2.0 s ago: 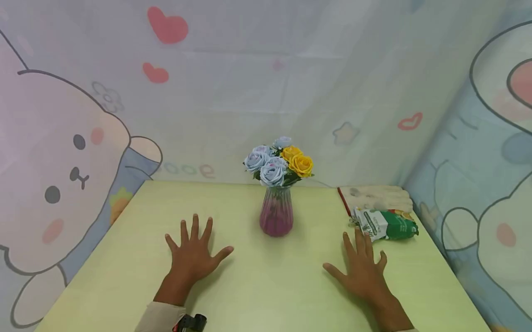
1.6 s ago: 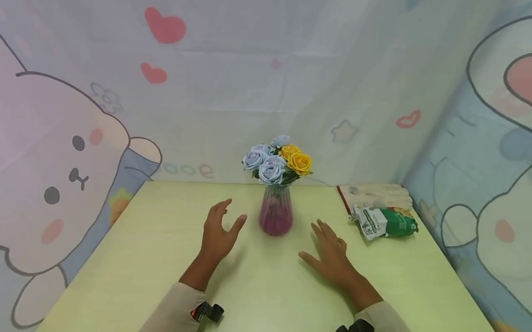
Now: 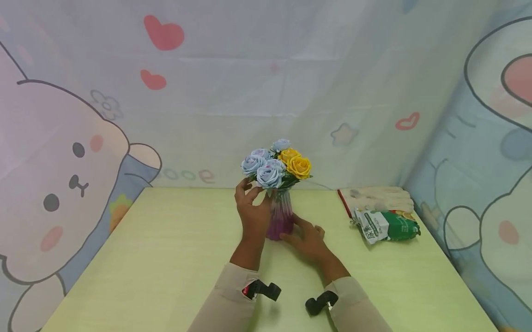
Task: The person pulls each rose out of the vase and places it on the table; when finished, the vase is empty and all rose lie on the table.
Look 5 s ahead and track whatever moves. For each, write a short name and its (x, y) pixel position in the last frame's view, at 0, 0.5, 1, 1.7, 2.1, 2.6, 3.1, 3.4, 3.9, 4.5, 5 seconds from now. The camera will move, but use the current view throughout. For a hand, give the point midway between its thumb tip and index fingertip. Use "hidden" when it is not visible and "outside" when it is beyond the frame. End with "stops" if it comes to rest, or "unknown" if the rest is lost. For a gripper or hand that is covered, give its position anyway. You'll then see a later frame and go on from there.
light blue rose: (270, 173) (270, 174) (247, 167) (222, 161) (215, 161) (201, 171) (174, 181) (162, 182) (218, 171) (240, 189) (250, 198)
left hand: (271, 185) (270, 181) (260, 177) (247, 169) (254, 178) (254, 179) (229, 176) (214, 176) (233, 197) (247, 219) (250, 222)

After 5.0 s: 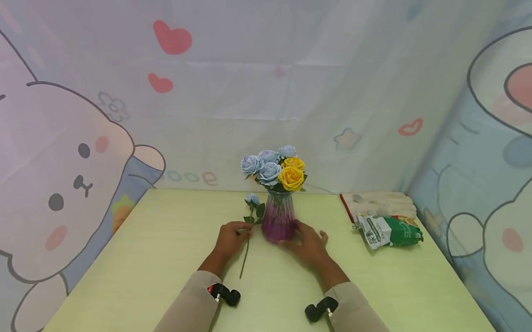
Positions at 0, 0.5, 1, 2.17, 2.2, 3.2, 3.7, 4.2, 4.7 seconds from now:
light blue rose: (251, 165) (251, 165) (251, 165) (250, 165) (249, 165) (233, 153) (206, 149) (201, 150) (205, 148)
left hand: (252, 225) (251, 223) (250, 203) (257, 180) (257, 179) (245, 163) (227, 158) (225, 161) (239, 169)

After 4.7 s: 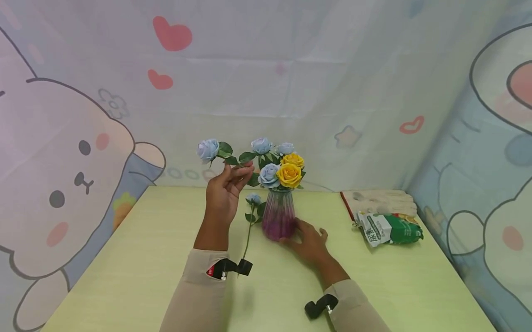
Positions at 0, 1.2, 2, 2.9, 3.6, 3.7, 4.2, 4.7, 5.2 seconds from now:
light blue rose: (209, 150) (162, 163) (219, 164) (239, 192) (238, 197) (238, 197) (237, 196) (237, 196) hidden
left hand: (240, 167) (218, 167) (226, 196) (237, 218) unknown

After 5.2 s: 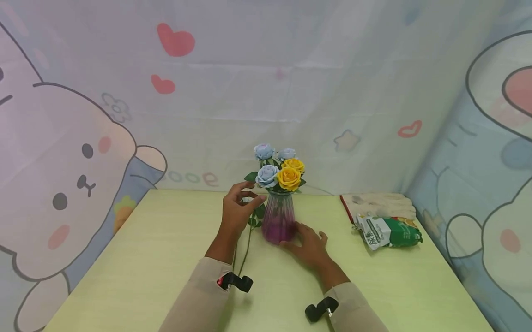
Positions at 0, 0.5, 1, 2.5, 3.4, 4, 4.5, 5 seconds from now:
light blue rose: (268, 176) (268, 176) (267, 174) (225, 151) (218, 156) (200, 161) (179, 181) (198, 172)
left hand: (260, 189) (266, 183) (267, 180) (235, 160) (256, 177) (249, 174) (225, 179) (217, 191)

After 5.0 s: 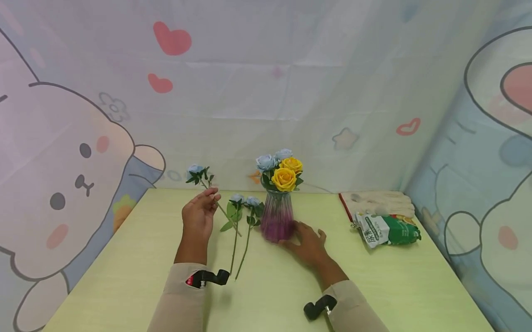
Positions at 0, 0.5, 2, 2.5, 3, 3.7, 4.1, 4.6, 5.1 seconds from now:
light blue rose: (196, 172) (219, 185) (221, 200) stops
light blue rose: (266, 162) (266, 162) (266, 162) (266, 162) (266, 162) (266, 162) (266, 162) (265, 161) (244, 147)
left hand: (216, 190) (222, 211) (224, 220) (228, 209) (244, 198) (261, 176) (262, 172) (265, 174) (256, 162)

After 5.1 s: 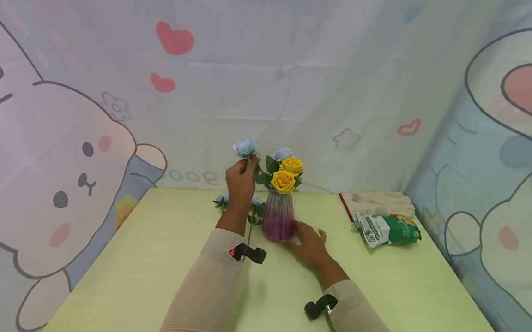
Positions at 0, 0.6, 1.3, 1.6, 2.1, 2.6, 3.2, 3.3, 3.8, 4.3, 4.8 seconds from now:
light blue rose: (245, 148) (234, 144) (230, 138) (226, 141) (208, 146) (180, 163) (174, 172) (177, 170) (208, 176) (210, 191) (210, 198)
left hand: (257, 162) (252, 159) (252, 173) (259, 169) (251, 166) (231, 167) (212, 177) (211, 180) (213, 203) (213, 216) (213, 218)

